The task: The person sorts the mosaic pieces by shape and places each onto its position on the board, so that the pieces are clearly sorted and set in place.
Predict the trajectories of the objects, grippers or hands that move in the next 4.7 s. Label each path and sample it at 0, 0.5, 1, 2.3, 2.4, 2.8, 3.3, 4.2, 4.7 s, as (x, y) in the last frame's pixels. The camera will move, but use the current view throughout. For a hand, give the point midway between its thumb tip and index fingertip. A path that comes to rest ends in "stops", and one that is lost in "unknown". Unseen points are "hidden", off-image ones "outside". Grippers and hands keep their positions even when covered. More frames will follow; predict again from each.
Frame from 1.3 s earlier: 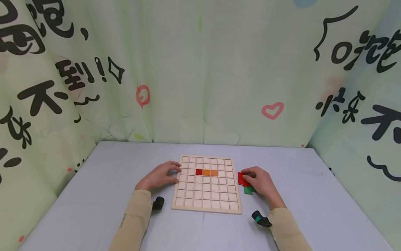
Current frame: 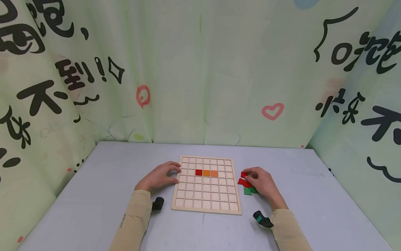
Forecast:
red square tile: (244, 174) (244, 174) (244, 171) (232, 167) (230, 168) (225, 173) (222, 174) stops
right hand: (250, 173) (249, 172) (248, 170) (235, 166) (234, 167) (228, 171) stops

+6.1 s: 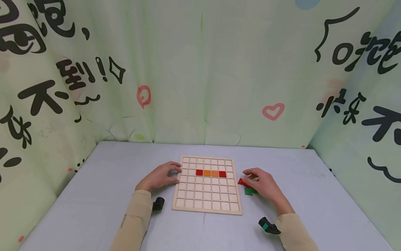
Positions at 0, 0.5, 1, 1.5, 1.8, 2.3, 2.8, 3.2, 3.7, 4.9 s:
green quarter-circle tile: (254, 191) (254, 191) (254, 191) (254, 189) (253, 189) (254, 189) (254, 188) (255, 188) (252, 180) (207, 173)
right hand: (247, 175) (258, 180) (257, 182) (257, 185) (257, 186) (257, 186) (258, 186) (259, 187) (255, 180) (211, 172)

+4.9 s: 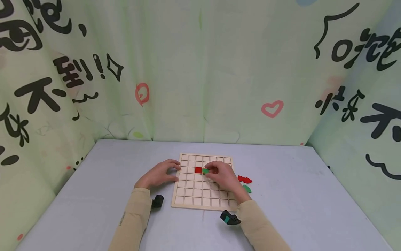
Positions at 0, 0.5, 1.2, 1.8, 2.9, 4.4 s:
green quarter-circle tile: (206, 171) (199, 175) stops
right hand: (210, 170) (203, 175) (204, 175) (204, 174) (204, 175) (241, 177)

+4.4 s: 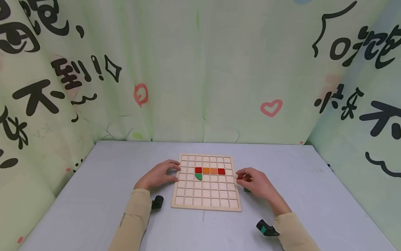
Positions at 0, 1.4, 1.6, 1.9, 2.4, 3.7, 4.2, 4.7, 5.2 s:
green quarter-circle tile: (246, 190) (244, 185) (245, 186) (246, 184) (246, 188) (244, 186) (242, 186) (238, 181) (228, 175)
right hand: (241, 177) (248, 185) (248, 185) (250, 184) (248, 188) (248, 187) (248, 185) (243, 180) (232, 174)

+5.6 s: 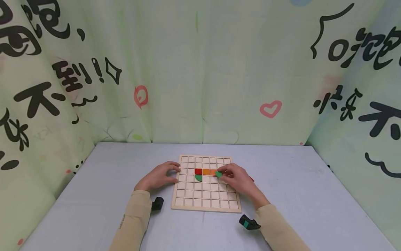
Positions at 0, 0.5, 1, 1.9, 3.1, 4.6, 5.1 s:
green quarter-circle tile: (219, 174) (209, 176) (206, 177) stops
right hand: (223, 173) (214, 176) (210, 176) (211, 177) (211, 177) (255, 174) (254, 175)

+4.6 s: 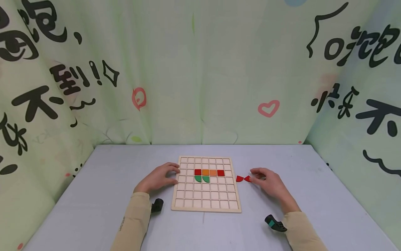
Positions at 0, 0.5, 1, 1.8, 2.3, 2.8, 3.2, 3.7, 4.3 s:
red quarter-circle tile: (247, 178) (247, 178) (248, 179) (250, 177) (249, 177) (249, 177) (249, 176) (249, 173) (238, 172)
right hand: (254, 173) (254, 174) (253, 178) (254, 176) (255, 176) (255, 175) (255, 176) (255, 173) (244, 171)

